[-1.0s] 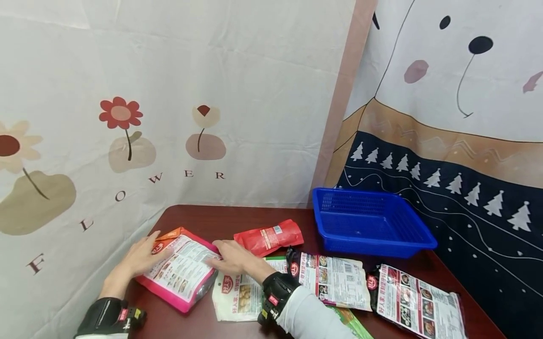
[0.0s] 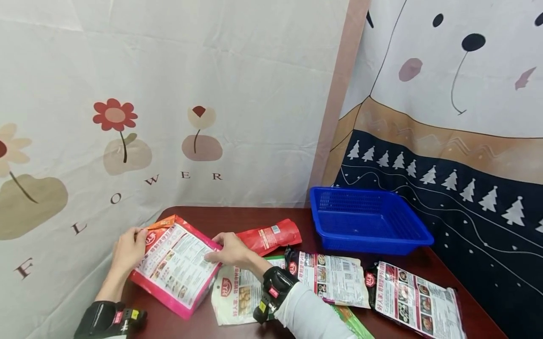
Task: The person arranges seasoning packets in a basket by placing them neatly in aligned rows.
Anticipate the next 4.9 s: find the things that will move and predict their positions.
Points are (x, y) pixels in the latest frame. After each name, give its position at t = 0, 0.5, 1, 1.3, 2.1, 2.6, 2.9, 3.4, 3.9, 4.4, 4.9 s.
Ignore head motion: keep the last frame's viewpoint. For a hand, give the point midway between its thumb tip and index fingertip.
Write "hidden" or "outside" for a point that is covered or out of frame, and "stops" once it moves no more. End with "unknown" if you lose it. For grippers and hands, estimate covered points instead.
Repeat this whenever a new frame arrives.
large orange-red seasoning packet: (176, 265) (190, 243) (239, 219) (264, 208) (290, 181) (295, 175) (290, 177) (292, 176) (295, 181) (311, 193) (317, 200)
left hand: (142, 231) (160, 200) (213, 177) (239, 169) (243, 174) (274, 206) (279, 211) (280, 214) (276, 211) (276, 213) (288, 223)
right hand: (208, 254) (220, 247) (263, 232) (287, 225) (312, 205) (314, 200) (311, 203) (310, 203) (319, 197) (323, 197) (332, 196)

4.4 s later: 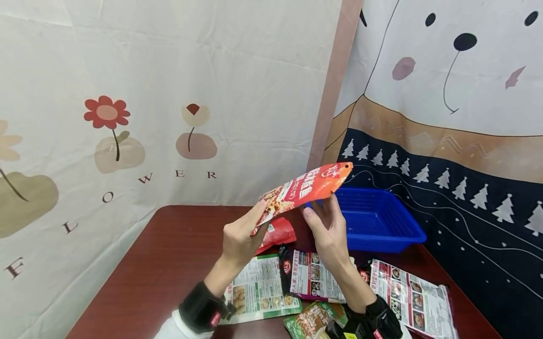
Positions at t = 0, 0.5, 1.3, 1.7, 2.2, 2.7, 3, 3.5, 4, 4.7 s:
large orange-red seasoning packet: (301, 191) (307, 198) (311, 197) (322, 191) (369, 180) (390, 180) (393, 179) (413, 176) (419, 182) (395, 199)
blue plastic basket: (364, 220) (364, 220) (364, 220) (364, 220) (364, 220) (364, 220) (364, 220) (362, 224) (354, 222) (348, 223)
left hand: (269, 212) (280, 221) (287, 231) (300, 241) (312, 235) (334, 232) (336, 236) (330, 241) (322, 245) (319, 247)
right hand: (315, 196) (324, 194) (332, 188) (343, 185) (389, 176) (409, 175) (410, 175) (426, 175) (431, 181) (408, 198)

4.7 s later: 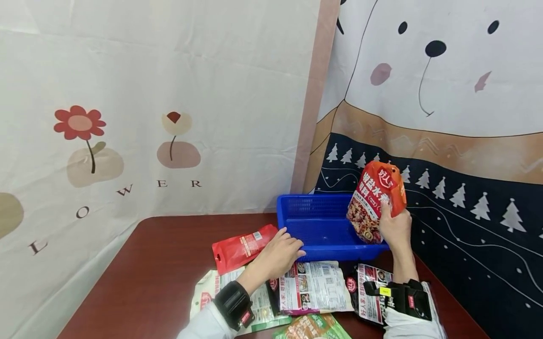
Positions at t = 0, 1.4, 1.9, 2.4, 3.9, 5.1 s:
large orange-red seasoning packet: (375, 202) (364, 211) (368, 211) (365, 206) stops
left hand: (306, 253) (305, 253) (305, 254) (305, 254) (306, 252) (273, 257)
right hand: (391, 200) (376, 212) (382, 206) (396, 196) (348, 185) (299, 253)

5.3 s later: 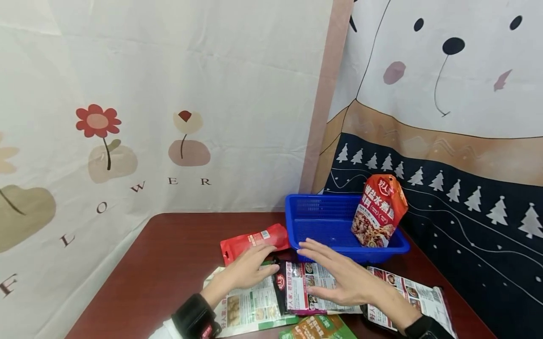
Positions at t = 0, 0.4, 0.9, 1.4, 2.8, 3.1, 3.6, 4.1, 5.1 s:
dark purple and cream pickled fish seasoning packet: (316, 287) (316, 287) (314, 287) (313, 287) (290, 262) (293, 246) (292, 207) (287, 208) (292, 215)
left hand: (279, 259) (280, 262) (280, 261) (275, 269) (260, 232) (254, 225) (270, 233) (277, 241) (277, 244)
right hand: (304, 272) (302, 287) (305, 297) (305, 298) (303, 272) (304, 248) (304, 217) (296, 215) (311, 198)

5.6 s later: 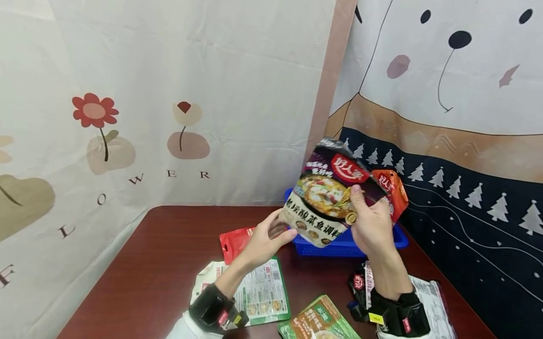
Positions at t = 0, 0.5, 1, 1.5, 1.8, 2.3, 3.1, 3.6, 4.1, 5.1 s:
dark purple and cream pickled fish seasoning packet: (329, 194) (357, 182) (357, 189) (354, 199) (346, 203) (336, 206) (336, 208) (336, 207) stops
blue plastic basket: (344, 238) (344, 238) (334, 227) (332, 228) (325, 228) (317, 226) stops
left hand: (294, 221) (313, 244) (311, 247) (304, 253) (296, 256) (292, 256) stops
right hand: (354, 177) (388, 170) (384, 172) (372, 184) (362, 190) (351, 203) (348, 205) (344, 202) (351, 191) (312, 212)

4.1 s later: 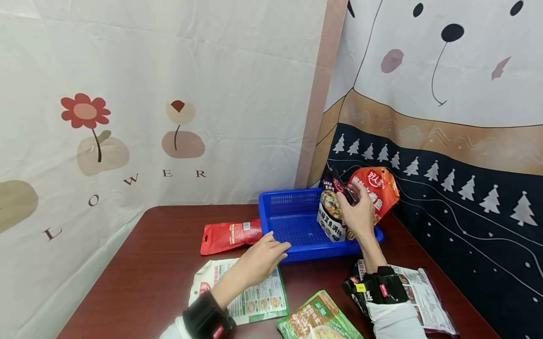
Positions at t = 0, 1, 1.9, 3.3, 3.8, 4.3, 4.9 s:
black seasoning packet with white back label: (402, 296) (402, 296) (402, 296) (397, 299) (402, 305) (400, 304) (350, 249)
right hand: (348, 187) (310, 209) (332, 256) (375, 273) (383, 276) (380, 272) (362, 223)

